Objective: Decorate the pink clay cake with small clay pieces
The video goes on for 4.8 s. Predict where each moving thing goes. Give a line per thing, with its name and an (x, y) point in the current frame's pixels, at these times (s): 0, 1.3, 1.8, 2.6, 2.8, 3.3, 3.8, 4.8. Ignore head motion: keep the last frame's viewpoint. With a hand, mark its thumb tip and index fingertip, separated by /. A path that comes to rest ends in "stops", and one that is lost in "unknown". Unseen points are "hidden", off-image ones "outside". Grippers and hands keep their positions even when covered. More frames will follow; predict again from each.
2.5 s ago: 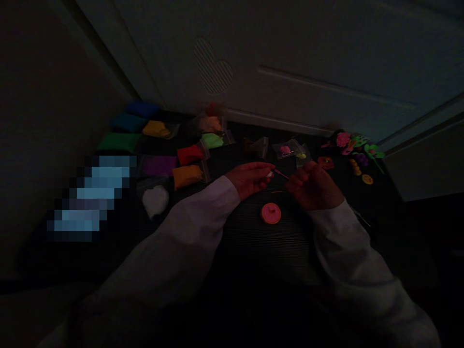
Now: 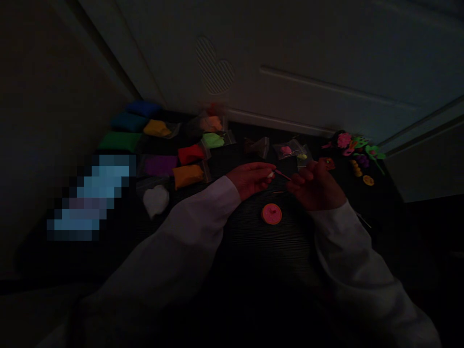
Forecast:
right hand: (320, 161)/(313, 169) (305, 169)/(303, 165) (312, 169)/(306, 168) (310, 173)/(308, 168) (306, 172)/(305, 168) (314, 165)/(307, 169) (312, 168)/(307, 168) (295, 189)/(294, 185)

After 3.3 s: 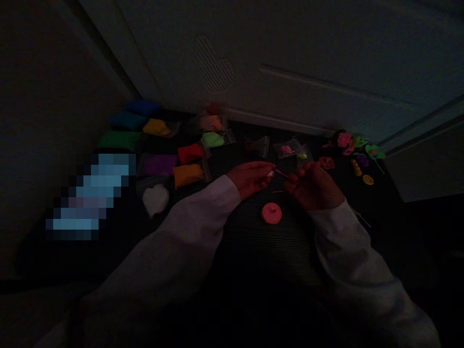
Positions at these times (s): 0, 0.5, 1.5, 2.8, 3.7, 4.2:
right hand: (314, 164)/(307, 168) (312, 167)/(307, 167) (295, 188)/(293, 185) (279, 208)/(269, 201) (281, 207)/(276, 201) (281, 209)/(272, 202)

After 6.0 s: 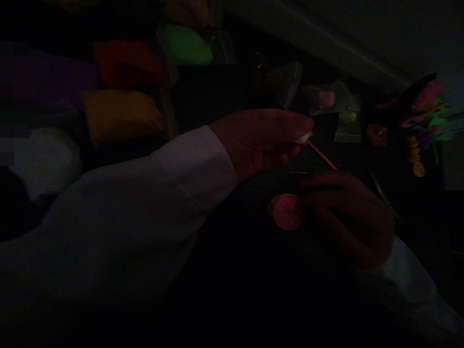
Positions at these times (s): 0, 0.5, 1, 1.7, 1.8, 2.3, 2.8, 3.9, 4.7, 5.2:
small white clay lump: (303, 138) (303, 138) (303, 138) (304, 138) (304, 138) (311, 144) (310, 145) (305, 145) (305, 143) (307, 148)
left hand: (309, 120)/(313, 126) (308, 123)/(315, 127) (311, 122)/(317, 126) (309, 122)/(318, 126) (308, 122)/(313, 126) (318, 147)/(321, 135) (322, 153)/(315, 138) (314, 152)/(307, 140) (314, 150)/(306, 139) (318, 156)/(310, 146)
right hand: (315, 211)/(300, 204) (311, 213)/(296, 201) (311, 212)/(293, 203) (307, 212)/(292, 204) (310, 212)/(296, 202) (323, 157)/(317, 143) (315, 157)/(311, 147) (310, 163)/(311, 153) (327, 162)/(330, 158) (313, 165)/(315, 159)

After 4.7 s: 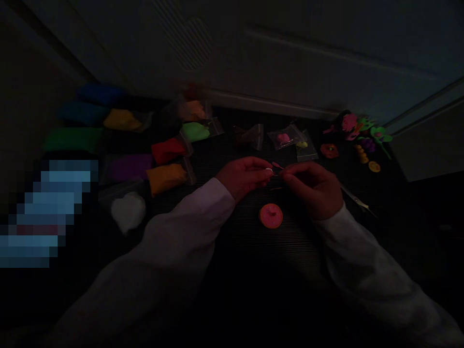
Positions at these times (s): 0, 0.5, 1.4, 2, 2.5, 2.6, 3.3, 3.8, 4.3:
right hand: (284, 179)/(285, 177) (278, 182)/(277, 179) (298, 169)/(305, 171) (299, 170)/(300, 164) (307, 162)/(305, 152) (305, 163)/(306, 153) (305, 166)/(308, 159) (306, 166)/(309, 162) (301, 166)/(300, 161)

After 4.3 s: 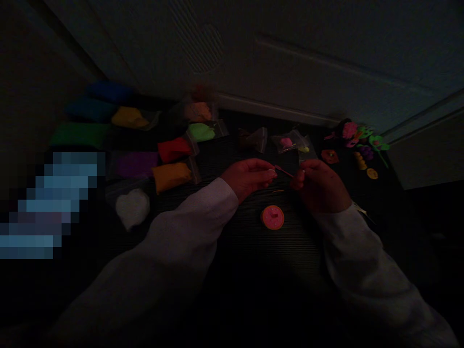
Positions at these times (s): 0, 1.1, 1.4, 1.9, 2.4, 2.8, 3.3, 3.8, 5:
small white clay lump: (272, 171) (263, 178) (264, 177) (264, 177) (263, 178) (263, 177) (263, 175) hidden hidden
left hand: (275, 174)/(272, 169) (267, 181)/(268, 177) (267, 181)/(268, 175) (268, 182)/(268, 176) (267, 182)/(267, 174) (267, 182)/(267, 173) (276, 177)/(276, 177) (280, 175)/(285, 175) (247, 142)/(289, 160)
right hand: (304, 171)/(303, 165) (306, 174)/(308, 170) (302, 170)/(302, 163) (307, 175)/(307, 174) (305, 172)/(304, 171) (306, 173)/(305, 173) (281, 186)/(279, 181) (287, 185)/(280, 170) (280, 185)/(282, 156)

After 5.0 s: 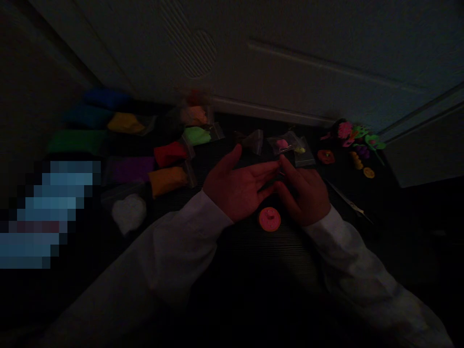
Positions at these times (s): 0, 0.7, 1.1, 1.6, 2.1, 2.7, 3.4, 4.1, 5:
black-handled scissors: (360, 211) (360, 211) (360, 211) (354, 207) (351, 205) (380, 224) (330, 215) (330, 220) (330, 223)
left hand: (240, 145)/(283, 162) (257, 155)/(281, 165) (271, 173)/(272, 170) (274, 175)/(275, 174) (275, 176)/(274, 175) (279, 183)/(279, 182) (279, 185)/(282, 185) (280, 189)/(282, 188) (280, 195)/(284, 192)
right hand: (276, 187)/(277, 158) (277, 186)/(277, 158) (272, 191)/(268, 165) (323, 162)/(321, 159) (370, 220)/(360, 207) (396, 242)/(381, 221) (355, 238)/(339, 215) (359, 240)/(336, 218) (354, 239)/(337, 226)

